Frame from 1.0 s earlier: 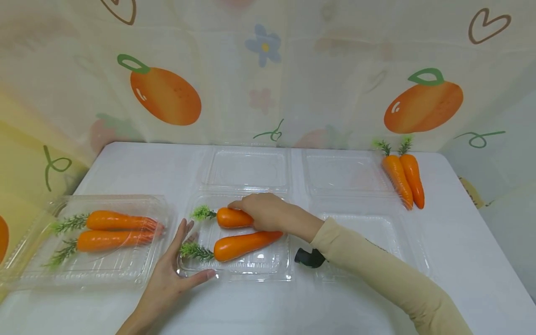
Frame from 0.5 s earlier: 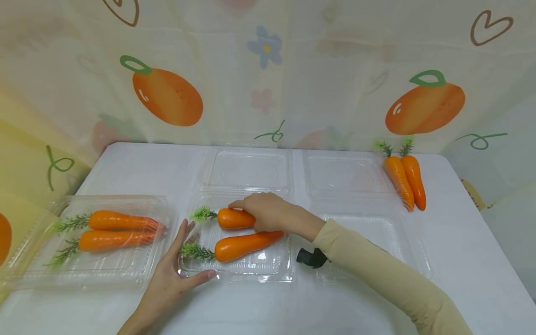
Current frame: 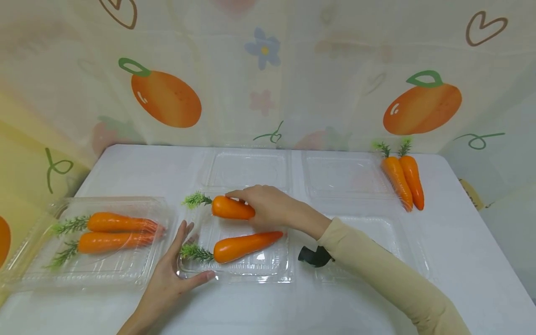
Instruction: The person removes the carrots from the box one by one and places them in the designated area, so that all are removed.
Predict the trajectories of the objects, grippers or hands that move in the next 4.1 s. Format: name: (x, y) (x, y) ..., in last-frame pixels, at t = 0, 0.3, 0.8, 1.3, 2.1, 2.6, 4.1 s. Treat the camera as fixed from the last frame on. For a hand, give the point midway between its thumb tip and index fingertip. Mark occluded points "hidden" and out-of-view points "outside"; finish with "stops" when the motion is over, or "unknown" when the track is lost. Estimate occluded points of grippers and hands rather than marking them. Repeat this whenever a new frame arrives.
orange toy carrot with green top: (239, 210) (239, 206) (240, 203) (244, 196) (282, 173) (307, 164) (360, 160)
right hand: (231, 208) (231, 206) (231, 201) (237, 193) (275, 166) (302, 157) (353, 154)

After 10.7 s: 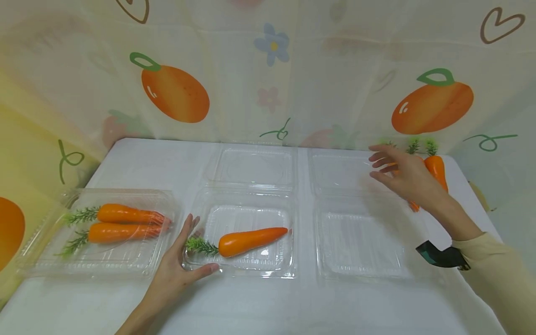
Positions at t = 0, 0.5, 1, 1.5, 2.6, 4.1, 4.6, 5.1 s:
right hand: (360, 163) (337, 176) (319, 194) (307, 196) (275, 209) (240, 236) (240, 236) (236, 231)

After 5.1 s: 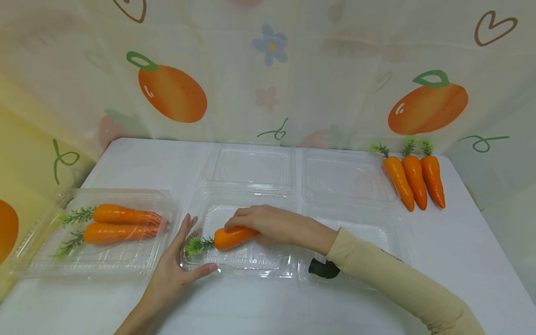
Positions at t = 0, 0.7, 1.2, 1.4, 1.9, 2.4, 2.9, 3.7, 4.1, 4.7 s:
orange toy carrot with green top: (243, 234) (239, 222) (236, 213) (238, 209) (247, 198) (258, 187) (274, 188) (318, 178) (342, 172) (366, 173)
right hand: (234, 231) (236, 220) (233, 213) (232, 210) (238, 196) (251, 186) (267, 185) (311, 171) (334, 165) (361, 165)

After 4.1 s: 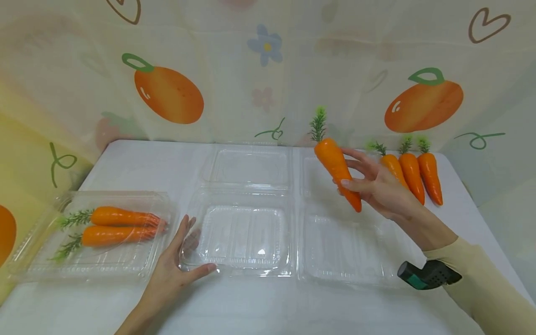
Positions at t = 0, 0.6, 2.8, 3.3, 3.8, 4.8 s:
orange toy carrot with green top: (338, 171) (362, 171) hidden (416, 231) stops
right hand: (331, 164) (357, 163) unknown

